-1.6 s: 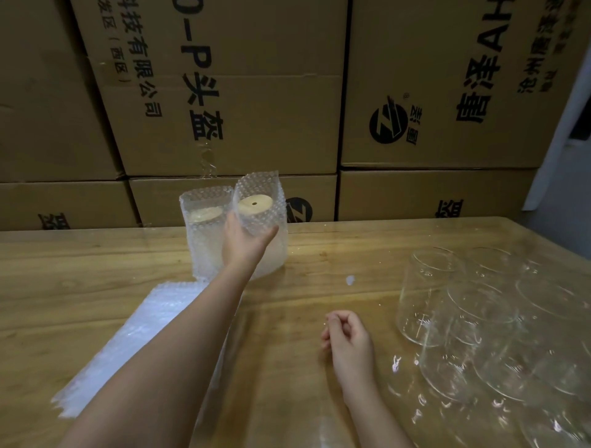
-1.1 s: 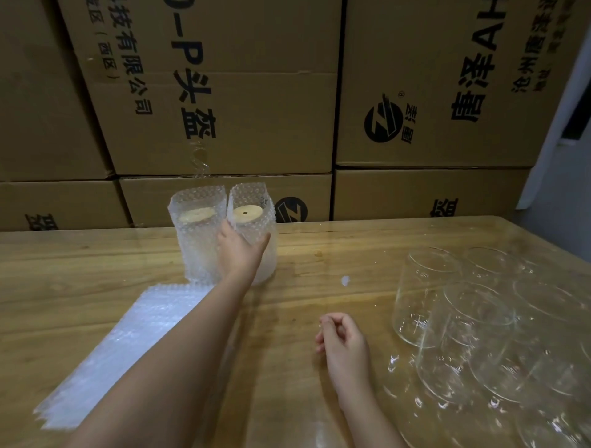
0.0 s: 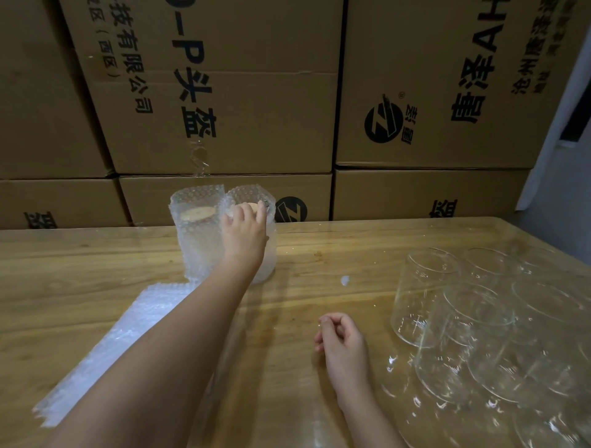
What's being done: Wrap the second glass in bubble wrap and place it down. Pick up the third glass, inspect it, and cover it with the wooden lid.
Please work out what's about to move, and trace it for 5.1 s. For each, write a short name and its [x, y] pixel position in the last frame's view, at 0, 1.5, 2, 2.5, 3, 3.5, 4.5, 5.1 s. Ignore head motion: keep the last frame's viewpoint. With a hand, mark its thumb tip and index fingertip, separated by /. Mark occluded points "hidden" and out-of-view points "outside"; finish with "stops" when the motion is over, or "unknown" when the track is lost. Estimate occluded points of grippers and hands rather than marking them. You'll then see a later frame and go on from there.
clear drinking glass: [460, 343] [460, 343] [449, 345] [402, 341] [287, 338] [281, 334] [281, 351] [274, 341]
left hand: [266, 232]/[257, 198] [303, 403]/[306, 408] [284, 385]/[286, 391] [276, 367]/[288, 365] [242, 346]/[261, 332] [248, 356]/[235, 331] [245, 360]/[245, 332] [238, 353]/[235, 331]
right hand: [322, 320]/[317, 324] [304, 366]/[290, 373] [411, 322]/[457, 280] [405, 313]/[395, 300] [344, 354]/[339, 351] [327, 362]/[332, 331] [346, 358]/[337, 308] [330, 357]/[322, 333]

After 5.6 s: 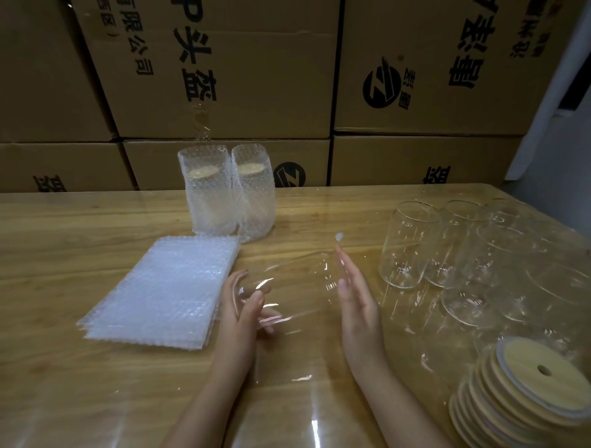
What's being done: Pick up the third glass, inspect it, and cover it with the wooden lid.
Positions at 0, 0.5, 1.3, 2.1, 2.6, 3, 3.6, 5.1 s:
clear drinking glass: [287, 287] [271, 278] [288, 300] [290, 308] [291, 306] [303, 297] [315, 290] hidden
left hand: [261, 291]/[252, 268] [237, 282]/[241, 268] [265, 302]/[256, 265] [243, 275]/[257, 269] [266, 297]/[262, 269] [266, 276]/[270, 271] [301, 303]/[294, 264] unknown
right hand: [337, 279]/[337, 248] [322, 288]/[324, 253] [327, 283]/[324, 264] [305, 321]/[321, 274] [333, 285]/[326, 275] [311, 300]/[348, 249] [325, 280]/[350, 248] unknown

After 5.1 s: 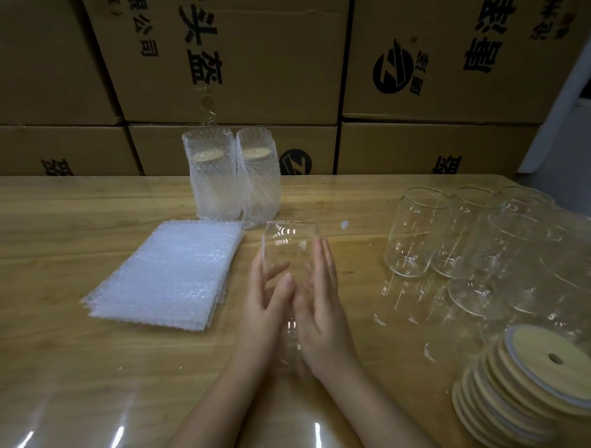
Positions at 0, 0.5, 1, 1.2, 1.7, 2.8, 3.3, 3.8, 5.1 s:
clear drinking glass: hidden hidden [326, 287] [329, 300] [320, 292] [315, 266] [310, 270] [314, 271] [314, 272]
round wooden lid: [554, 360] [554, 360] [554, 360] [554, 360] [554, 360] [554, 360] [448, 279] [352, 205] [317, 228]

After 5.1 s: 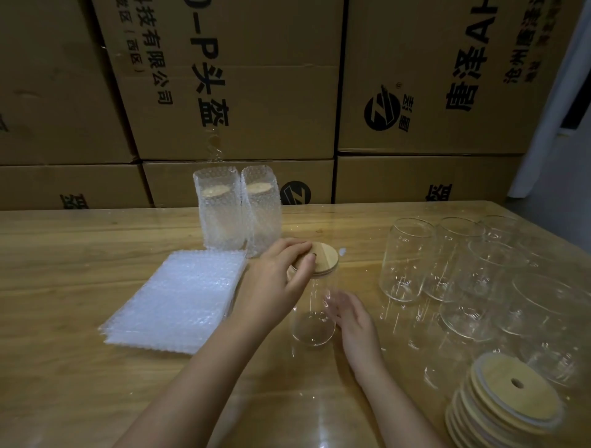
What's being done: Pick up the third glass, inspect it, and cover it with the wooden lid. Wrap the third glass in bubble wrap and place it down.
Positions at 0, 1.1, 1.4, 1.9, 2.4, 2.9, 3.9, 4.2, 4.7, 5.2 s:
clear drinking glass: [313, 298] [308, 295] [307, 293] [308, 294] [307, 289] [297, 286] stops
bubble wrap pouch: [180, 299] [180, 299] [180, 296] [184, 294] [211, 239] [227, 243] [269, 228] [273, 230] [272, 224] [268, 230]
left hand: [312, 254]/[314, 242] [239, 288]/[219, 284] [222, 274]/[205, 280] [201, 272]/[200, 278] [186, 217]/[186, 228] [164, 197]/[192, 202] [217, 221]/[216, 212] [192, 225]/[211, 213] [200, 229]/[208, 222] [292, 213]/[274, 244]
right hand: [338, 292]/[326, 287] [287, 257]/[295, 227] [293, 252]/[297, 230] [294, 251]/[297, 232] [288, 248]/[293, 207] [262, 260]/[257, 216] [359, 228]/[338, 212] [354, 213]/[345, 205] [341, 223]/[345, 196] [272, 233]/[276, 191]

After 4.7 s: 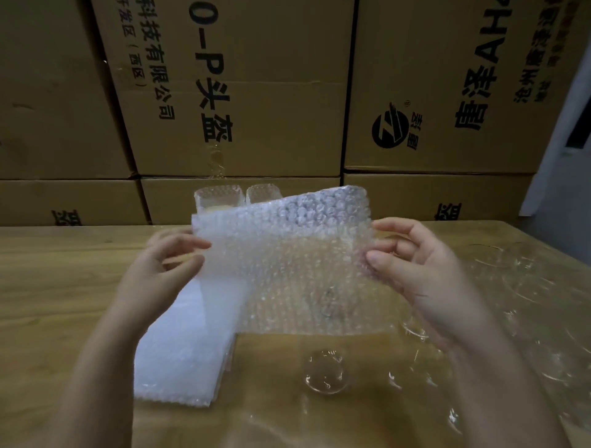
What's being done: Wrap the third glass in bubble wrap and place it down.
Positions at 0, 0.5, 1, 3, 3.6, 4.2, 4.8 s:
clear drinking glass: [327, 343] [327, 343] [327, 343] [327, 343] [327, 343] [345, 259] [315, 245]
round wooden lid: [329, 292] [329, 292] [329, 292] [329, 292] [329, 292] [380, 232] [389, 217]
bubble wrap pouch: [291, 263] [297, 284] [292, 276] [307, 274] [255, 305] [261, 308] [263, 313]
left hand: [201, 259]/[212, 251] [316, 252]/[291, 284] [240, 246]/[246, 253] [272, 245]/[273, 252] [225, 235]/[225, 229] [249, 240]/[246, 224] [241, 242]/[243, 226]
right hand: [365, 257]/[370, 226] [289, 271]/[295, 223] [333, 248]/[325, 241] [308, 255]/[305, 228] [329, 257]/[336, 256] [338, 244]/[382, 225] [377, 216]/[392, 209]

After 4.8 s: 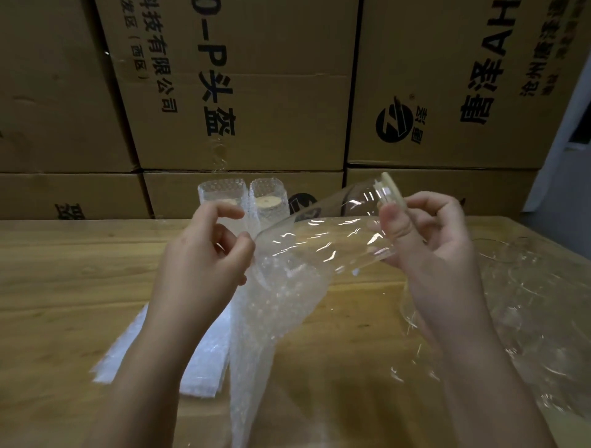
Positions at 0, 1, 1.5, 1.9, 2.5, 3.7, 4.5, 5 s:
clear drinking glass: [325, 236] [318, 278] [302, 338] [294, 340] [292, 338] [290, 325] [290, 324] [295, 320]
round wooden lid: [398, 208] [346, 237] [316, 280] [298, 285] [298, 284] [294, 276] [293, 277] [299, 272]
bubble wrap pouch: [270, 305] [303, 286] [299, 334] [296, 327] [294, 326] [292, 314] [292, 310] [296, 304]
left hand: [247, 234]/[250, 218] [349, 302]/[320, 207] [325, 328]/[315, 235] [286, 309]/[286, 293] [264, 303]/[271, 278] [267, 280]/[268, 271] [253, 261]/[254, 248] [300, 333]/[289, 285]
right hand: [386, 207]/[400, 201] [319, 262]/[341, 236] [288, 292]/[310, 275] [379, 275]/[333, 259] [350, 271]/[337, 269] [336, 282]/[336, 276] [338, 259]/[341, 242] [288, 350]/[305, 279]

